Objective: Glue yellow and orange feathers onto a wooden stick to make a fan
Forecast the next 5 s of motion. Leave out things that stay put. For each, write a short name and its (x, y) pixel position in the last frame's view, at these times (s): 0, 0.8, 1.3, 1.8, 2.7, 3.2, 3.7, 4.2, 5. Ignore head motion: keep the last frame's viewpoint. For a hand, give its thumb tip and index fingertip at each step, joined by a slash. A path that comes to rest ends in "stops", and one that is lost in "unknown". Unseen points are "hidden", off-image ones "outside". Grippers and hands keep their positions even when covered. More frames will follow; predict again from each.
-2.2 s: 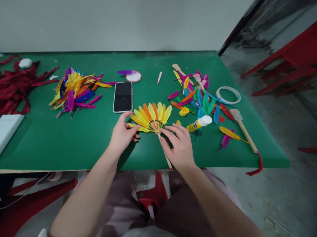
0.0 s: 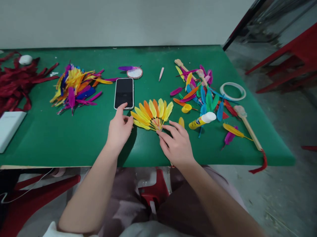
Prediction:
left hand: (133, 119)/(128, 104) (140, 121)/(133, 106) (140, 121)/(134, 106) (135, 119)/(128, 106) (137, 120)/(131, 104) (137, 120)/(132, 105) (137, 120)/(132, 105) (135, 119)/(131, 105) (130, 115)/(123, 100)
right hand: (161, 136)/(156, 132) (161, 136)/(159, 135) (160, 135)/(158, 132) (160, 136)/(158, 133) (160, 135)/(157, 133) (160, 135)/(157, 133) (161, 135)/(157, 133) (172, 131)/(170, 130) (174, 134)/(183, 145)

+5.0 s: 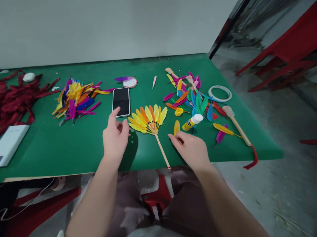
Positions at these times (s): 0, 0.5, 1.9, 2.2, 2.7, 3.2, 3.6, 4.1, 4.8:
golden yellow feather: (177, 128) (172, 128) (167, 126) stops
left hand: (126, 121)/(119, 108) (138, 127)/(139, 117) (136, 125)/(125, 112) (137, 126)/(126, 112) (137, 126)/(128, 112) (136, 126)/(128, 111) (136, 125)/(127, 111) (133, 123)/(124, 110) (133, 123)/(125, 110)
right hand: (168, 136)/(177, 146) (175, 139)/(180, 140) (156, 140)/(154, 136) stops

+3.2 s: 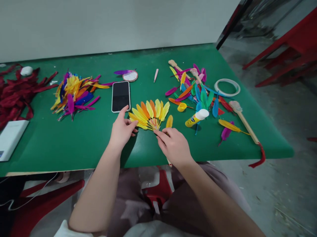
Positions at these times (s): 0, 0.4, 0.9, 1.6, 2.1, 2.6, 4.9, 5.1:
left hand: (137, 121)/(128, 107) (136, 120)/(127, 106) (134, 119)/(124, 105) (134, 119)/(125, 105) (133, 119)/(124, 105) (131, 118)/(123, 105) unknown

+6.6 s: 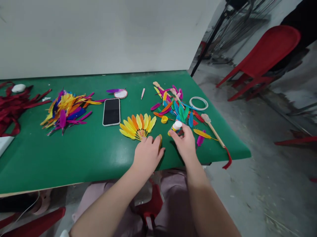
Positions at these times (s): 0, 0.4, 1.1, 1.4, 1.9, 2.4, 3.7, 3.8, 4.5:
yellow and white glue stick: (175, 128) (184, 132) (173, 131) (194, 123) (172, 119) (174, 120) (164, 123) (163, 124) (168, 121)
golden yellow feather: (160, 140) (161, 140) (162, 141) (163, 134) (146, 142) (150, 132) (145, 133) (148, 135) (147, 135)
left hand: (162, 147)/(160, 137) (156, 146)/(163, 135) (160, 145)/(161, 129) (162, 138)/(163, 136) (141, 142)/(147, 127) (145, 136)/(149, 127) (148, 127)/(148, 127) (150, 128)/(148, 126) (151, 131)/(150, 133)
right hand: (170, 129)/(175, 123) (178, 127)/(177, 129) (164, 135)/(166, 132) (174, 121)/(181, 123) (153, 123)/(162, 121) (155, 123)/(164, 121) (150, 125)/(154, 124) (150, 125)/(154, 124) (152, 123)/(156, 122)

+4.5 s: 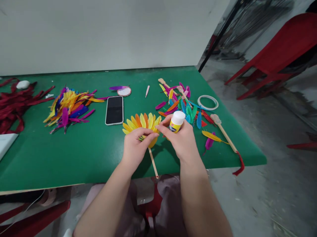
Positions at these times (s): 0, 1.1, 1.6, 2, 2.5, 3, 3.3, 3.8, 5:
yellow and white glue stick: (176, 123) (163, 127) (170, 126) (172, 124) (175, 123) (175, 124) (169, 129) (163, 132) (164, 135)
golden yellow feather: (153, 140) (145, 134) (150, 132) (153, 128) (155, 129) (151, 133) (147, 134) (147, 133) (151, 132)
left hand: (156, 133)/(155, 136) (144, 124)/(143, 123) (156, 131)/(154, 129) (157, 131)/(156, 132) (156, 132)/(157, 134) (151, 129)/(153, 131) (146, 128)/(149, 129) (146, 133)/(149, 133) (148, 138)/(151, 135)
right hand: (157, 125)/(163, 124) (150, 131)/(154, 129) (154, 126)/(159, 125) (155, 126)/(161, 124) (156, 124)/(163, 123) (174, 114)/(169, 120) (170, 120)/(161, 121) (163, 130)/(155, 123) (166, 133)/(157, 126)

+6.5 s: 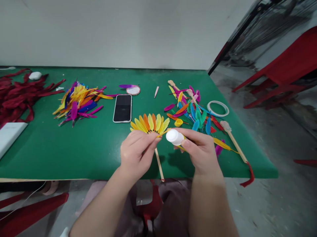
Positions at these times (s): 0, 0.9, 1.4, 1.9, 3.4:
left hand: (158, 139)/(161, 139) (164, 144)/(167, 149) (161, 146)/(166, 148) (160, 146)/(164, 150) (154, 145)/(159, 146)

